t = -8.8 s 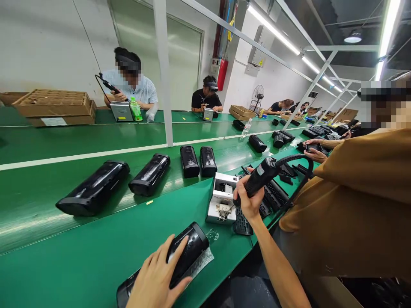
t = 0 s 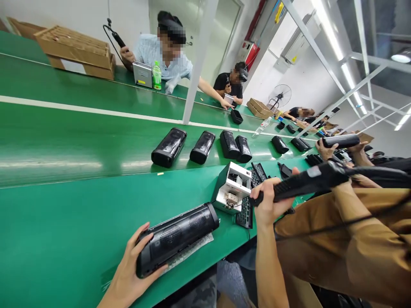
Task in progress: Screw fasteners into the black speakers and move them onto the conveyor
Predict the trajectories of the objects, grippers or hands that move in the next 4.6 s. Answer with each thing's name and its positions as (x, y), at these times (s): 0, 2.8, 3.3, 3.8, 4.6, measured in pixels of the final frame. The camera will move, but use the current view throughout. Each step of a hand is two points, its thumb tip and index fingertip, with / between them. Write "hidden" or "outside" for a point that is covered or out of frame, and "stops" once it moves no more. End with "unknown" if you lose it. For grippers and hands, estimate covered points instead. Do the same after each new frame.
black speaker: (178, 239) (182, 237) (166, 256) stops
black electric screwdriver: (299, 184) outside (350, 217) (259, 181) (263, 183)
left hand: (159, 257)/(153, 233) (157, 260)/(157, 240) (144, 271)/(141, 245) unknown
right hand: (267, 183)/(282, 176) outside/(125, 293) (294, 202)/(313, 192) (244, 184)/(253, 179) (231, 185)/(246, 169)

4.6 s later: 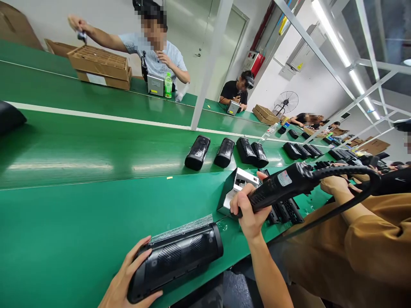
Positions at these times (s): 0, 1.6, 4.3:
black electric screwdriver: (273, 189) (279, 190) (279, 201)
right hand: (241, 190)/(256, 175) (254, 187)/(268, 181) (258, 195)/(269, 186)

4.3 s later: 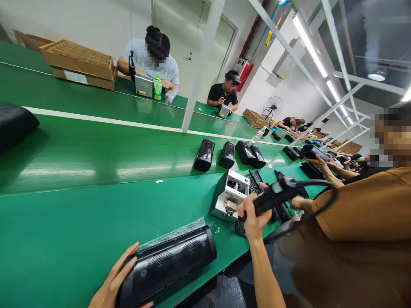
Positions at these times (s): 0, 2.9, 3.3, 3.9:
black speaker: (168, 266) hidden (169, 267) (176, 262)
black electric screwdriver: (268, 198) (287, 187) (260, 195) (181, 184)
right hand: (250, 194)/(260, 185) (266, 182)/(283, 176) (243, 191)/(254, 187) (118, 215)/(152, 174)

